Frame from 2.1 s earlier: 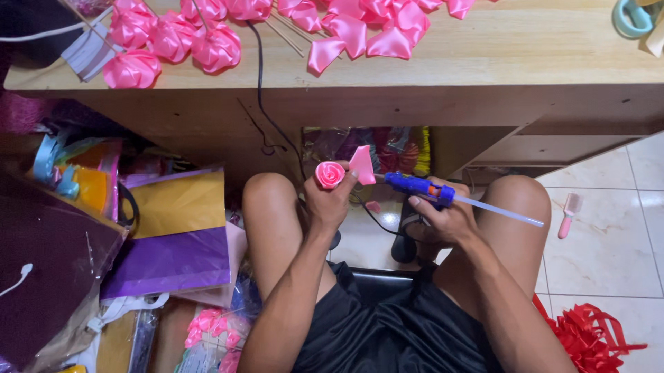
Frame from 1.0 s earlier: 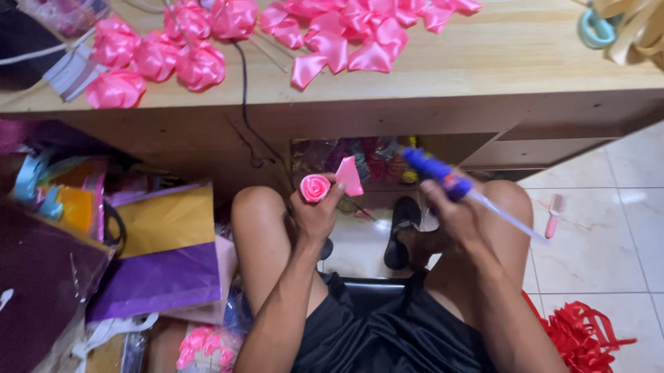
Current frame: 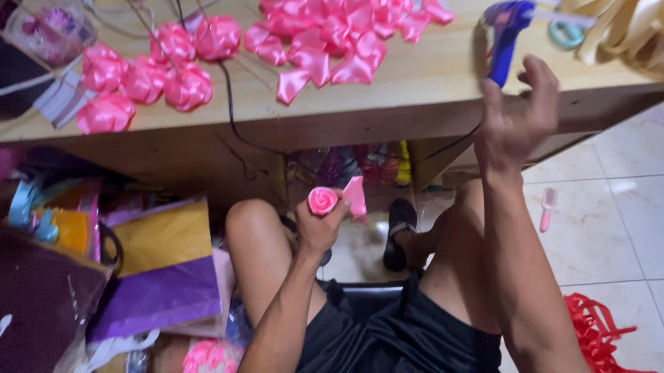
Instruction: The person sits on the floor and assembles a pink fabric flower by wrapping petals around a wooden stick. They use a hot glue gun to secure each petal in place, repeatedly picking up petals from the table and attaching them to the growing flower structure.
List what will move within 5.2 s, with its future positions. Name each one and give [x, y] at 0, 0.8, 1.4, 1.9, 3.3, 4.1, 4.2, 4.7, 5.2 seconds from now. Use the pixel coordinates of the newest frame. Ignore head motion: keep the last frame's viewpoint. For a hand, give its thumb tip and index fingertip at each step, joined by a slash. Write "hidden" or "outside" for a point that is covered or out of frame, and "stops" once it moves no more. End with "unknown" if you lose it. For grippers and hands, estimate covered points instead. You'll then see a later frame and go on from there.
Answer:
pink ribbon rose on a wooden stick: [323, 200] [371, 192] [344, 190] [358, 176] [377, 198] [369, 197] [371, 196] [365, 198] [358, 200]
pink satin petal: [355, 197] [380, 227] [367, 208] [367, 222] [356, 197] [357, 203] [359, 202] [352, 201] hidden
left hand: [346, 201]/[344, 197] [372, 226]/[366, 225] [355, 211]/[350, 215] [357, 215]/[355, 215] [352, 199]/[352, 198] [359, 208]/[358, 196] [361, 216]/[358, 192] [370, 215]/[348, 186] [365, 211]/[341, 183]
right hand: [492, 79]/[526, 58] [367, 209]/[368, 166] [368, 191]/[365, 183] [351, 193]/[353, 184] [371, 207]/[373, 208] [365, 211]/[364, 211] [367, 211]/[366, 211] [363, 216]/[364, 221] [354, 223]/[357, 230]

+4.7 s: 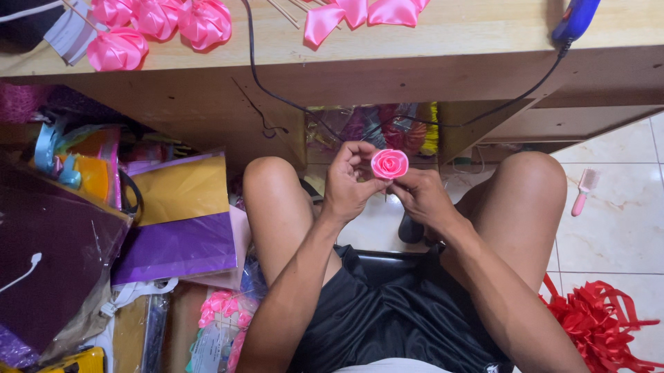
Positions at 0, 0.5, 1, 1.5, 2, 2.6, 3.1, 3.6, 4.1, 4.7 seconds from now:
pink ribbon rose on a wooden stick: [390, 164] [383, 165] [385, 167] [377, 171] [377, 179] [376, 185] [364, 178] [348, 167] [358, 165] [352, 167]
blue hot glue gun: [578, 16] [578, 16] [578, 16] [578, 16] [578, 16] [578, 16] [578, 16] [578, 16] [578, 16] outside
pink satin petal: [392, 12] [392, 12] [392, 12] [392, 12] [392, 12] [392, 12] [392, 12] [424, 81] [390, 170] [380, 159]
left hand: [395, 182]/[373, 149] [389, 178]/[366, 146] [402, 192]/[392, 157] [401, 183]/[390, 169] [412, 212]/[405, 166] [404, 195]/[396, 186] [394, 183]/[377, 183] [382, 171]/[369, 169] [381, 173]/[377, 161] [372, 165]/[365, 158]
right hand: [386, 183]/[387, 189] [376, 190]/[379, 197] [381, 187]/[384, 197] [377, 195]/[380, 201] [376, 201]/[379, 199] [383, 199]/[389, 200] [388, 46]/[401, 9] [437, 82]/[428, 77] [406, 168]/[402, 157] outside/[567, 2]

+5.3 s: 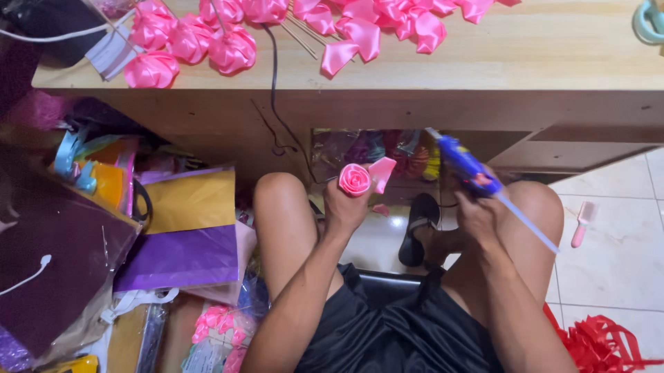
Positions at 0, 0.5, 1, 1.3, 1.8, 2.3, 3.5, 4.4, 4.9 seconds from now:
pink ribbon rose on a wooden stick: [354, 179] [353, 177] [350, 176] [350, 176] [348, 176] [347, 176] [340, 174] [357, 186] [379, 195]
blue hot glue gun: [467, 166] [452, 174] [448, 180] [447, 180] [438, 182] [431, 187] [423, 190] [582, 30] [570, 67]
pink satin petal: [382, 173] [384, 171] [382, 169] [382, 169] [381, 168] [379, 167] [373, 163] [395, 181] hidden
left hand: [377, 180]/[366, 180] [380, 185]/[370, 171] [378, 183]/[369, 172] [378, 183]/[369, 172] [379, 183]/[367, 173] [374, 182]/[365, 172] [372, 178]/[361, 169] [386, 192]/[380, 184] [390, 206]/[380, 204]
right hand: [454, 173]/[457, 175] [433, 183]/[443, 190] [429, 187]/[442, 192] [432, 188]/[442, 192] [429, 192]/[442, 198] [422, 197]/[435, 200] [415, 201]/[429, 204] [546, 51]/[566, 52] [376, 213]/[374, 171]

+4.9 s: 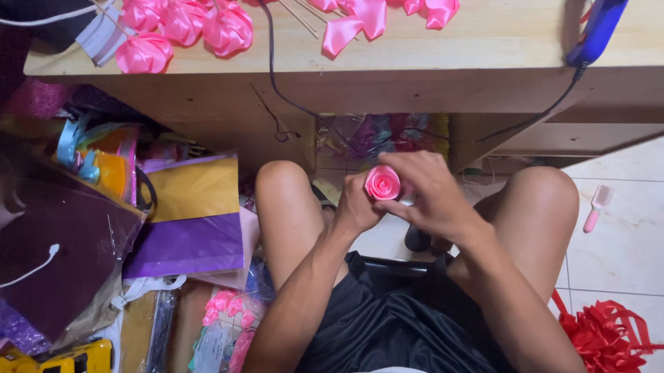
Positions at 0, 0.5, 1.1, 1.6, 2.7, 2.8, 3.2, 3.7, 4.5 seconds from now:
pink ribbon rose on a wooden stick: [383, 183] [396, 153] [533, 127] [418, 173] [412, 174] [412, 174] [409, 173] [404, 174] [399, 183]
pink satin petal: hidden hidden [386, 159] [394, 165] [397, 178] [397, 179] [395, 176] hidden hidden
left hand: [395, 195]/[384, 193] [399, 178]/[390, 184] [378, 171]/[379, 166] [399, 177]/[395, 170] [408, 193]/[401, 179] [404, 192]/[398, 176] [406, 195]/[399, 168] [406, 185]/[384, 153] [419, 219]/[408, 155]
right hand: [380, 202]/[378, 159] [382, 187]/[388, 173] [486, 139]/[483, 142] [413, 182]/[412, 178] [405, 188]/[404, 193] [407, 188]/[404, 193] [407, 188]/[402, 192] [394, 194]/[391, 195] [390, 202]/[392, 198]

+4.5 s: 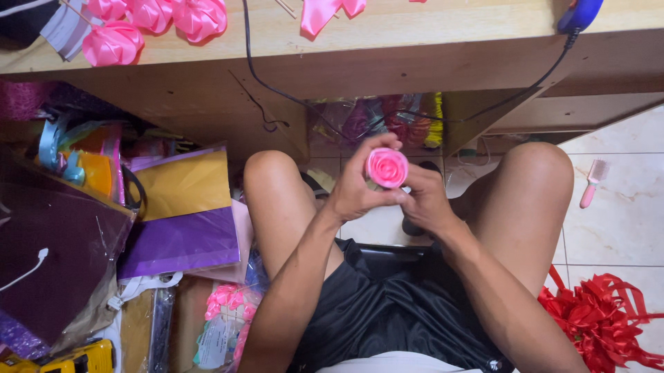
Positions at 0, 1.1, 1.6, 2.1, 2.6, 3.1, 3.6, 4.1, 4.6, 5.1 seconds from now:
pink ribbon rose on a wooden stick: [387, 168] [353, 166] [366, 179] [366, 184] [367, 169] [351, 157] [338, 153] stops
blue hot glue gun: [582, 12] [582, 12] [582, 12] [582, 12] [582, 12] outside [465, 141] [439, 155] [438, 155] [429, 162]
pink satin petal: hidden hidden hidden hidden [403, 170] [393, 157] [376, 145] [377, 145] [378, 145] [372, 143]
left hand: [409, 204]/[395, 139] [389, 175]/[382, 166] [396, 190]/[382, 182] [389, 188]/[385, 178] [391, 178]/[388, 162] [382, 161]/[375, 157] [371, 155]/[360, 150] stops
right hand: [379, 188]/[381, 184] [405, 153]/[404, 147] outside unknown

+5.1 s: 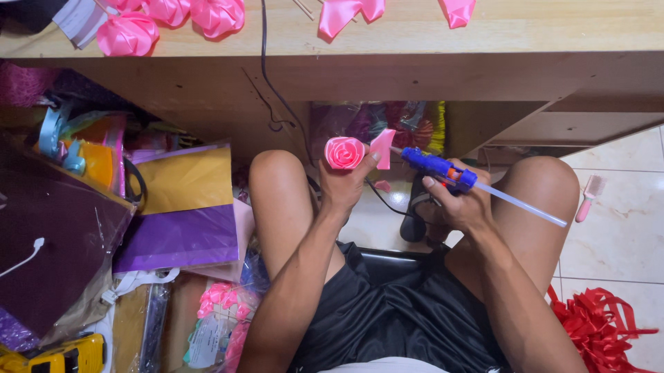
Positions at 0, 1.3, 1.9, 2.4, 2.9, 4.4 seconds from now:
pink ribbon rose on a wooden stick: [344, 153] [359, 163] [380, 186] [404, 166] [446, 136] [412, 168]
blue hot glue gun: [439, 169] [639, 15] [593, 24] stops
pink satin petal: [382, 147] [397, 160] [414, 180] [405, 172] [398, 165] [394, 172]
left hand: [379, 156]/[366, 151] [388, 168]/[379, 162] [405, 192]/[397, 181] [394, 183]/[384, 186] [393, 172]/[388, 171] [398, 176]/[394, 169]
right hand: [424, 178]/[436, 181] [598, 23]/[602, 42] [560, 47]/[587, 44] [414, 155]/[409, 140] [416, 158]/[411, 161] [402, 180]/[402, 182]

